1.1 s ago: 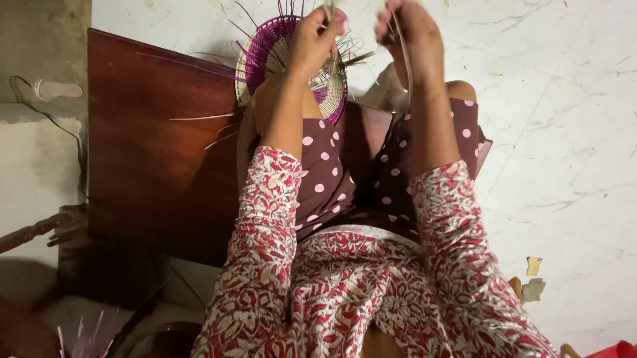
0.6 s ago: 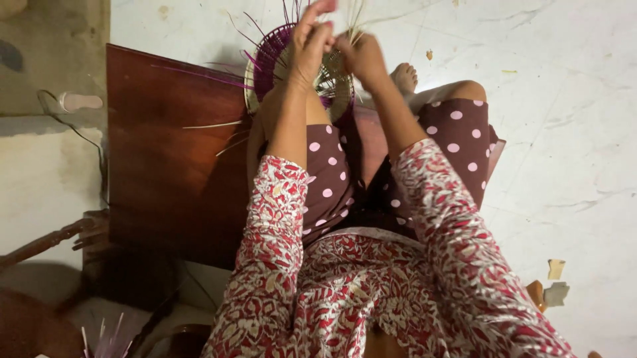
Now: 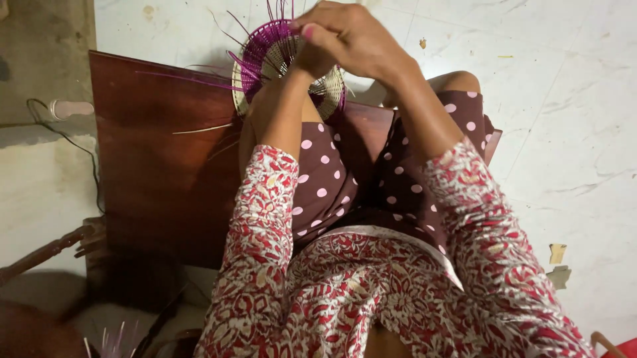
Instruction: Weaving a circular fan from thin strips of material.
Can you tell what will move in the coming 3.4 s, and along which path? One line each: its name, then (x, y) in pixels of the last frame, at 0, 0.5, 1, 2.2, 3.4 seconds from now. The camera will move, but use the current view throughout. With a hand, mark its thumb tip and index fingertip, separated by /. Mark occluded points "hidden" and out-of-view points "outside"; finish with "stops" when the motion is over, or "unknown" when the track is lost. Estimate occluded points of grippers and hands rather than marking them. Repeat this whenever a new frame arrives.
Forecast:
thin cream weaving strips: (340, 18) (341, 14) (334, 31) (351, 78) (348, 123)
left hand: (350, 38)/(351, 37) (334, 13)/(329, 20) (335, 13)/(332, 21) (378, 70)/(346, 75) (333, 77)/(328, 79)
right hand: (303, 29)/(289, 30) (347, 16)/(348, 22) (334, 36)/(325, 56) (345, 93)/(349, 109) (338, 92)/(333, 101)

